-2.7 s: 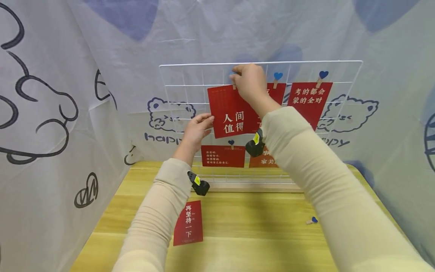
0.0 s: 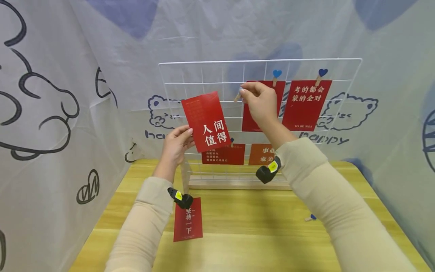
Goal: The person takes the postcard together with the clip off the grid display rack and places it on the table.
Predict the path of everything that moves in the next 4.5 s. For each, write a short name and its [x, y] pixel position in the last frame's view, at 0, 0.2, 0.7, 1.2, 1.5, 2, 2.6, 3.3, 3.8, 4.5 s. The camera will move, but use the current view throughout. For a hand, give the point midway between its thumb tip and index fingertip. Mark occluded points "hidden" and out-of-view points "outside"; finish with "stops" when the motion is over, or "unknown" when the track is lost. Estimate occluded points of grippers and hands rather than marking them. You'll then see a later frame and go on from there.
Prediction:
red postcard reading 人间值得: [207, 122] [207, 127] [209, 140] [211, 150] [212, 158] [214, 170] [216, 185] [220, 198] [224, 205] [223, 209]
wooden clip with light blue heart: [239, 94] [242, 100] [263, 116] [275, 132] [281, 142] [292, 160] [304, 179] [311, 198] [312, 206] [318, 212]
left hand: [192, 128] [191, 131] [193, 141] [194, 151] [196, 158] [198, 168] [201, 181] [206, 191] [209, 197] [209, 201]
right hand: [239, 90] [242, 96] [265, 113] [273, 127] [278, 137] [288, 155] [298, 173] [307, 191] [308, 196] [311, 203]

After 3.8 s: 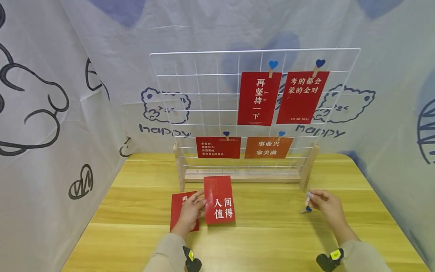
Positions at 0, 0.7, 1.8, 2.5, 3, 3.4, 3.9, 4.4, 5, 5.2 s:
red postcard reading 人间值得: [220, 199] [220, 203] [220, 208] [218, 209] stops
wooden clip with light blue heart: [308, 199] [313, 205] [315, 214] stops
left hand: [205, 192] [205, 195] [206, 200] [204, 198] [204, 198] [203, 198] [201, 185] [207, 172] [215, 153] [217, 146]
right hand: [304, 190] [306, 196] [311, 208] [310, 208] [312, 205] [310, 196] [301, 182] [294, 165] [287, 147] [284, 140]

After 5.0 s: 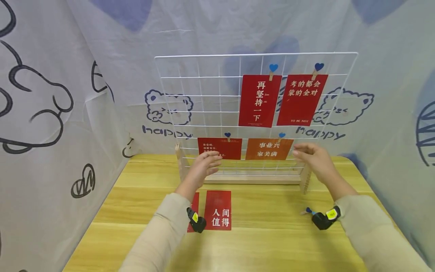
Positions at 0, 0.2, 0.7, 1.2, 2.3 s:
left hand: [217, 153] [218, 146] [222, 130] [225, 120] [231, 112]
right hand: [288, 148] [284, 141] [282, 121] [280, 101] [278, 70]

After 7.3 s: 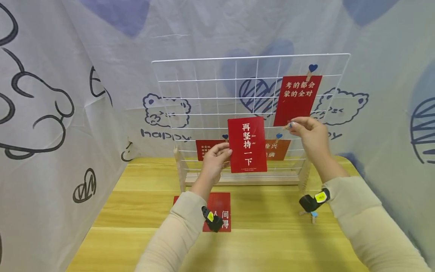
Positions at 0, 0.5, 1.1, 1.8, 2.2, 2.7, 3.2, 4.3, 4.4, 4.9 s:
red postcard reading 再坚持一下: [247, 145] [247, 160] [246, 179] [247, 198] [248, 206] [249, 211] stops
wooden clip with blue heart: [290, 125] [297, 147] [300, 171] [302, 194] [312, 208] [319, 221] [323, 225] [320, 222] stops
left hand: [229, 146] [230, 159] [229, 177] [231, 194] [232, 200] [234, 202] [235, 204] [233, 201] [233, 201] [230, 195]
right hand: [287, 123] [295, 145] [297, 167] [300, 188] [307, 200] [313, 211] [316, 216] [316, 215] [318, 215] [321, 208]

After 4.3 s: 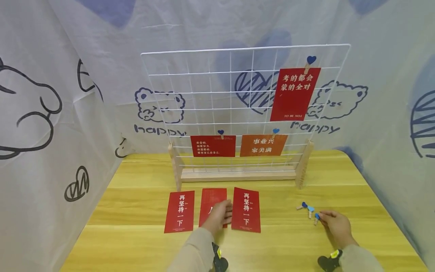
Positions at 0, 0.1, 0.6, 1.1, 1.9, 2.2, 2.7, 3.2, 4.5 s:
left hand: [229, 198] [229, 197] [227, 192] [228, 180] [238, 152] [243, 143] [249, 130] [255, 115] [268, 102]
right hand: [313, 211] [314, 210] [318, 203] [311, 184] [305, 153] [302, 140] [300, 123] [304, 98] [311, 59]

